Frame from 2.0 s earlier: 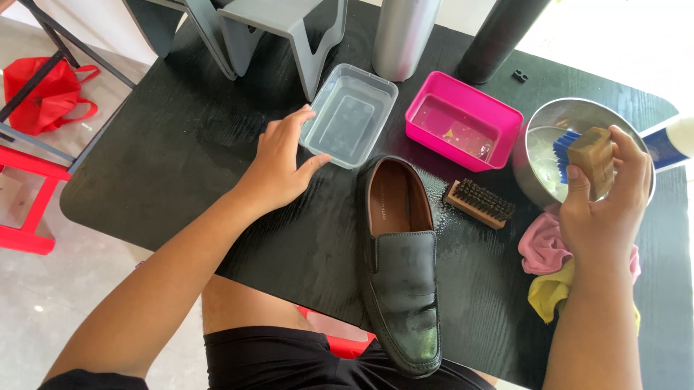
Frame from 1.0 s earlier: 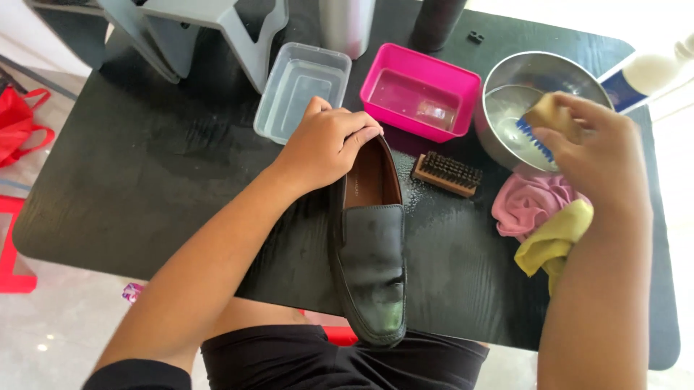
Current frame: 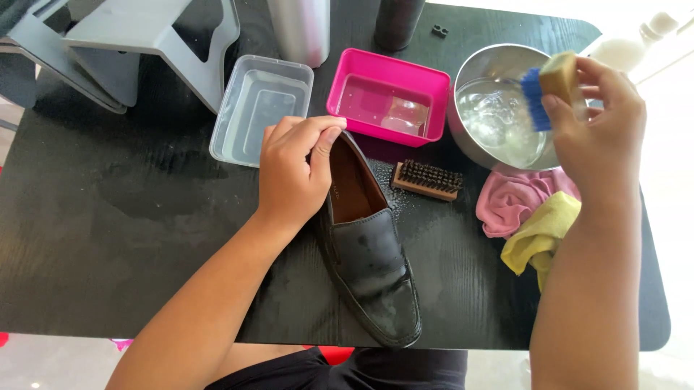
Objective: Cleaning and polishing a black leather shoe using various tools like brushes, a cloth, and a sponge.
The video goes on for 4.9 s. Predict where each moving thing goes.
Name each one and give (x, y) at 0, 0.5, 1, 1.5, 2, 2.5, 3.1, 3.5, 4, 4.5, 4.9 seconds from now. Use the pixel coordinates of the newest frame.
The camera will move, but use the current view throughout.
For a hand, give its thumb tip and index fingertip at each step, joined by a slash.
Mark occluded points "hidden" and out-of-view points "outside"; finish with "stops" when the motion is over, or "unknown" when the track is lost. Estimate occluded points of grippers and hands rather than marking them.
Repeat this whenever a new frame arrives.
wooden brush with blue bristles: (553, 92) (567, 101) (567, 101) (555, 104) (558, 98) (580, 91) (487, 74) (364, 86) (378, 70) (375, 87) (374, 92)
left hand: (333, 129)/(345, 127) (316, 129)/(333, 124) (316, 131)/(329, 127) (323, 132)/(336, 128) (353, 151)/(342, 135) (361, 146)/(358, 134) (355, 159)/(357, 153) (339, 160)/(346, 155) (345, 163)/(347, 161) (347, 162)/(348, 164) (345, 159)/(346, 169)
right hand: (546, 101)/(569, 62) (555, 109)/(584, 74) (560, 107)/(592, 70) (553, 110)/(577, 71) (560, 101)/(585, 69) (587, 94)/(601, 73) (492, 81)/(499, 43) (365, 105)/(369, 78) (375, 92)/(379, 63) (373, 107)/(382, 78) (371, 114)/(379, 87)

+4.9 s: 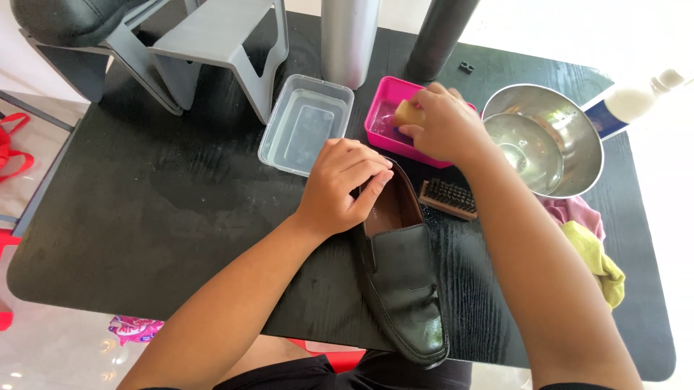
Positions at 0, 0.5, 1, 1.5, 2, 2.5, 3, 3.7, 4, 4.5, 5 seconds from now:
wooden brush with blue bristles: (408, 115) (486, 61) (670, 91) (583, 139) (679, 147) (580, 141) (678, 146) (645, 146) (632, 151) (582, 172) (445, 294)
black leather loafer: (400, 256) (401, 256) (403, 256) (404, 252) (407, 251) (406, 252) (409, 253) (414, 243) (409, 239) (406, 240) (404, 236)
left hand: (389, 171)/(387, 179) (388, 171)/(388, 181) (393, 174)/(390, 185) (393, 172)/(388, 184) (396, 173)/(391, 181) (394, 172)/(389, 181) (396, 174)/(391, 184) (420, 235)/(397, 231) (418, 225)/(396, 223) (425, 233)/(403, 220) (423, 229)/(399, 220)
right hand: (403, 135)/(412, 111) (491, 60)/(498, 46) (650, 109)/(667, 110) (597, 150)/(612, 128) (641, 152)/(674, 129) (591, 160)/(608, 136) (644, 159)/(680, 125) (661, 160)/(689, 141) (661, 163)/(670, 146) (608, 193)/(621, 154) (440, 313)/(425, 293)

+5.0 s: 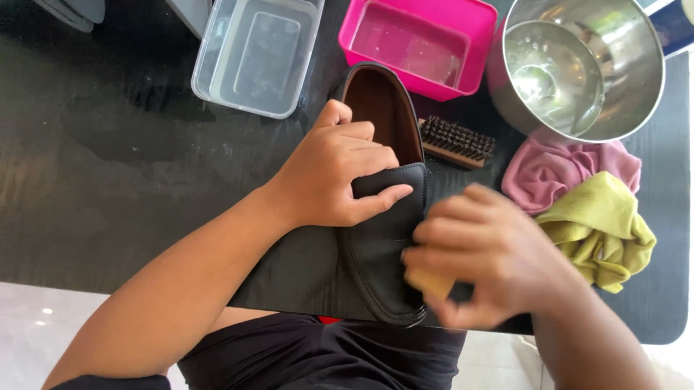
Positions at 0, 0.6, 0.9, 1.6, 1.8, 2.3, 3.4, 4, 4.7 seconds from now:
wooden brush with blue bristles: (429, 277) (439, 321) (463, 304) (452, 322) (475, 252) (457, 319) (444, 276) (457, 313) (458, 302)
left hand: (408, 188)/(379, 177) (409, 181)/(386, 170) (413, 179)/(391, 168) stops
right hand: (420, 303)/(405, 273) (437, 338)/(409, 296) (470, 340)/(432, 291) (453, 345)/(427, 306) (457, 275)/(449, 247) (451, 333)/(432, 300) (435, 299)/(420, 263) (461, 356)/(427, 309) (451, 333)/(424, 297)

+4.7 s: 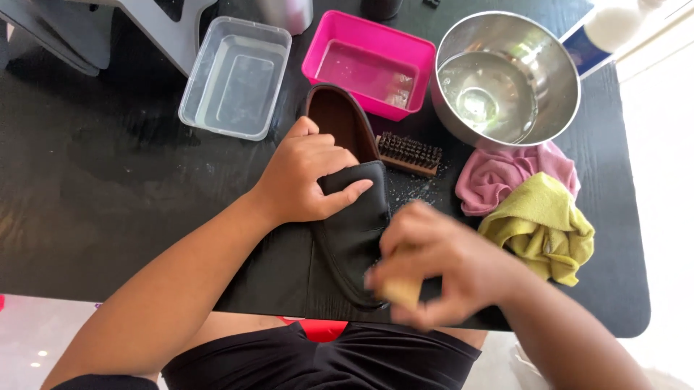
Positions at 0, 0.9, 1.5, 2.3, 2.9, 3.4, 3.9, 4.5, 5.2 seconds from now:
wooden brush with blue bristles: (399, 282) (402, 286) (402, 275) (403, 251) (399, 278) (413, 252) (395, 270) (374, 297) (378, 284)
left hand: (366, 181)/(347, 174) (366, 182)/(347, 175) (366, 180)/(347, 173) (369, 182)/(348, 175) (369, 183)/(349, 172) (368, 181)/(348, 171) (364, 180)/(348, 169) (362, 188)/(346, 170) (354, 205)/(356, 162)
right hand: (394, 308)/(371, 279) (398, 310)/(375, 281) (390, 289)/(370, 261) (392, 285)/(373, 258) (391, 299)/(372, 274) (395, 279)/(379, 247) (380, 294)/(367, 263) (360, 313)/(342, 281) (364, 303)/(360, 274)

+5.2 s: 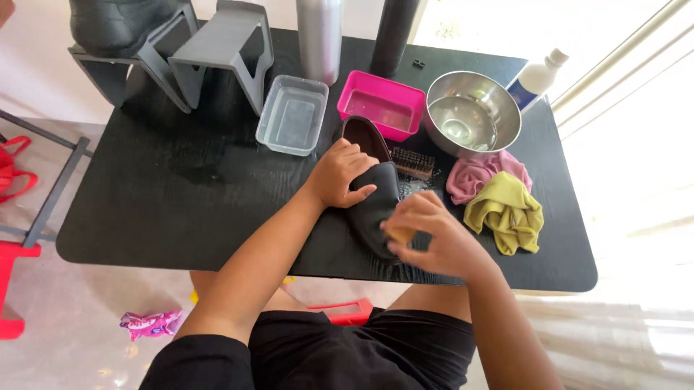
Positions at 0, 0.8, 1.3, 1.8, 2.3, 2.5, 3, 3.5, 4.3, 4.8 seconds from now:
wooden brush with blue bristles: (400, 230) (415, 202) (413, 234) (418, 189) (408, 229) (420, 198) (412, 226) (417, 212) (412, 213) (419, 206)
left hand: (379, 188)/(378, 162) (376, 179)/(375, 162) (378, 175)/(375, 162) (376, 171)/(375, 163) (369, 176)/(374, 163) stops
right hand: (391, 244)/(389, 224) (411, 226)/(398, 204) (412, 249)/(399, 231) (410, 220)/(405, 198) (407, 244)/(394, 227) (410, 220)/(399, 197) (409, 244)/(392, 223) (418, 235)/(397, 210) (414, 233)/(395, 217) (413, 225)/(401, 203)

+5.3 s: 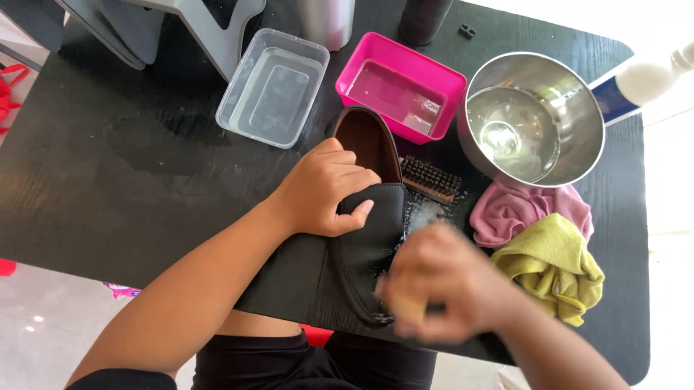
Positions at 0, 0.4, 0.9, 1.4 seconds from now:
wooden brush with blue bristles: (407, 298) (412, 270) (441, 228) (463, 246)
left hand: (366, 203)/(370, 187) (367, 202)/(372, 185) (368, 201)/(372, 185) (327, 153)/(348, 142)
right hand: (399, 324)/(383, 288) (401, 311)/(391, 274) (420, 268)/(426, 216) (465, 267)/(501, 244)

